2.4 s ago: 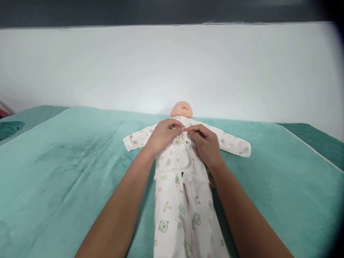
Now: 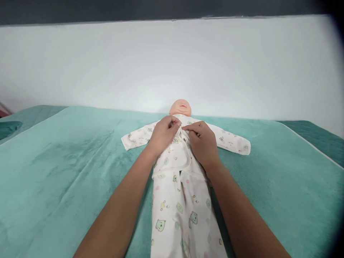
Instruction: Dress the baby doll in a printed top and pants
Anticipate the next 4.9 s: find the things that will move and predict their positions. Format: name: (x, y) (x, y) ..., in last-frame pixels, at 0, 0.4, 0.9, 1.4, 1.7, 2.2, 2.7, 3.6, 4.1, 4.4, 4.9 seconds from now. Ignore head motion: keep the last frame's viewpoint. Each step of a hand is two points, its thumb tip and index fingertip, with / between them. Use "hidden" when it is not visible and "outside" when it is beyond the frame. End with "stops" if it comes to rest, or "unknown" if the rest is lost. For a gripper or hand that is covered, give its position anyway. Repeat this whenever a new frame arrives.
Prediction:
left hand: (180, 124)/(181, 126) (180, 127)/(184, 126) (174, 126)/(177, 127) (176, 137)/(183, 136) (178, 141)/(180, 140) (185, 143)/(188, 143) (182, 140)/(182, 142) (183, 141)/(184, 143) (184, 141)/(184, 143) (186, 142)/(184, 145) (184, 143)/(184, 146)
right hand: (193, 132)/(183, 130) (193, 130)/(186, 126) (192, 129)/(189, 129) (185, 139)/(192, 147) (191, 141)/(197, 147) (190, 143)/(196, 147) (195, 140)/(195, 141) (187, 143)/(189, 147) (186, 145)/(187, 145) stops

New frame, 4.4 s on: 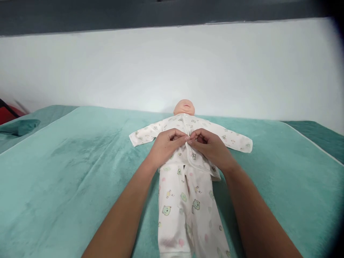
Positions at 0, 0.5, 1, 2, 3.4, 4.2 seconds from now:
printed button-up baby top: (186, 149) (186, 149) (186, 150) (188, 145) (187, 141) (187, 142)
left hand: (190, 137)/(188, 140) (188, 138)/(188, 141) (188, 140)/(188, 141) (179, 136)/(187, 135) (142, 157)/(142, 152) (127, 140)/(132, 128)
right hand: (190, 140)/(191, 141) (189, 141)/(191, 142) (188, 139)/(191, 139) (197, 133)/(196, 131) (229, 157)/(233, 152) (249, 141)/(249, 135)

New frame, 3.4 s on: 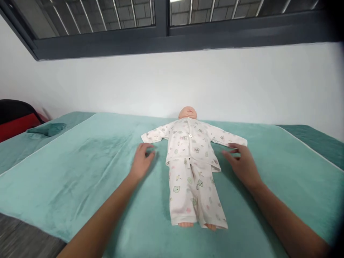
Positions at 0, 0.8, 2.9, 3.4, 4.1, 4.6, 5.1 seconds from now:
printed button-up baby top: (190, 140) (190, 140) (212, 145) (212, 145) (212, 145) (184, 139) (184, 135)
white garment with teal print: hidden hidden hidden (186, 176) (241, 166) (263, 174) (263, 174)
left hand: (153, 151)/(152, 147) (139, 138)/(143, 129) unknown
right hand: (225, 151)/(229, 148) (243, 140)/(244, 135) outside/(208, 234) (192, 231)/(202, 160) (250, 183)/(246, 161) (187, 122)/(190, 124) (190, 120)/(191, 122)

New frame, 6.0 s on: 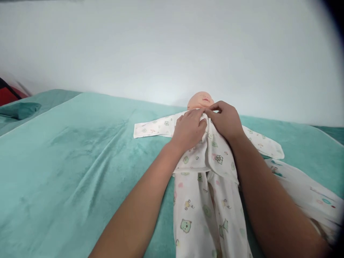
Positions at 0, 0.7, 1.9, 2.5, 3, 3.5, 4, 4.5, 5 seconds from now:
printed button-up baby top: (207, 147) (206, 146) (223, 147) (225, 143) (235, 153) (230, 147) (237, 148) (242, 146) (235, 150)
left hand: (203, 120)/(211, 112) (202, 121)/(211, 112) (210, 123)/(213, 122) (206, 128)/(214, 124) (206, 131)/(212, 122) (200, 131)/(212, 121) (201, 130)/(212, 122) (203, 132)/(210, 131) (207, 136)/(211, 134)
right hand: (208, 111)/(208, 111) (209, 110)/(209, 113) (211, 123)/(215, 125) (212, 125)/(211, 125) (213, 127)/(208, 126) (213, 126)/(207, 130) (215, 121)/(212, 126) (212, 124)/(212, 127) (213, 139)/(215, 136)

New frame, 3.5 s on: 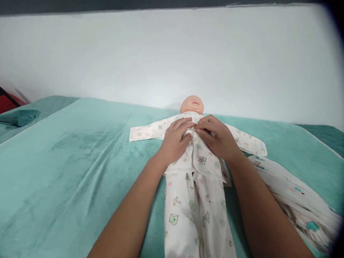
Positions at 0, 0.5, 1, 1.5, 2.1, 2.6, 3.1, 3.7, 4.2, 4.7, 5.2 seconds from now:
printed button-up baby top: (195, 148) (196, 147) (196, 147) (196, 149) (195, 149) (195, 149) (196, 149) (219, 147) (160, 149) (162, 160) (160, 154)
left hand: (189, 134)/(199, 125) (189, 133)/(198, 125) (190, 134)/(196, 134) (194, 138)/(198, 136) (194, 139)/(197, 138) (194, 137)/(195, 139) (197, 139)/(192, 141) (171, 131)/(168, 135) (150, 131)/(158, 121) (171, 124)/(177, 117) (155, 124)/(159, 118)
right hand: (199, 129)/(194, 133) (200, 125)/(199, 128) (198, 127)/(199, 130) (200, 141)/(201, 138) (199, 138)/(198, 136) (196, 138)/(198, 134) (198, 139)/(199, 135) (208, 126)/(216, 135) (217, 126)/(213, 121) (208, 120)/(203, 117) (215, 122)/(211, 122)

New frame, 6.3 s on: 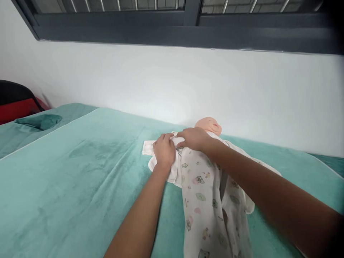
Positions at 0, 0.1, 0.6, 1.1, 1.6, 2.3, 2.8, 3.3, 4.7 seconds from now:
baby doll: (209, 126) (215, 126) (212, 128) (208, 126) (211, 127) (204, 125) (194, 118) (188, 120) (199, 127)
printed button-up baby top: (175, 172) (177, 170) (178, 172) (174, 167) (164, 163) (244, 183) (240, 177) (241, 177) (257, 180)
printed baby pants: (210, 203) (210, 203) (210, 203) (210, 203) (210, 203) (210, 203) (210, 203) (210, 203) (214, 222)
left hand: (169, 141)/(173, 136) (168, 142)/(173, 137) (174, 146)/(178, 136) (166, 146)/(170, 141) (218, 150)/(221, 147) (231, 156)/(232, 153) (221, 142)/(223, 141) (216, 142)/(218, 138) (205, 155)/(199, 155)
right hand: (178, 144)/(178, 140) (184, 142)/(185, 139) (180, 143)/(180, 141) (238, 159)/(232, 147) (242, 154)/(239, 147) (246, 154)/(241, 153) (258, 161)/(250, 153) (265, 161)/(260, 148) (214, 156)/(220, 157)

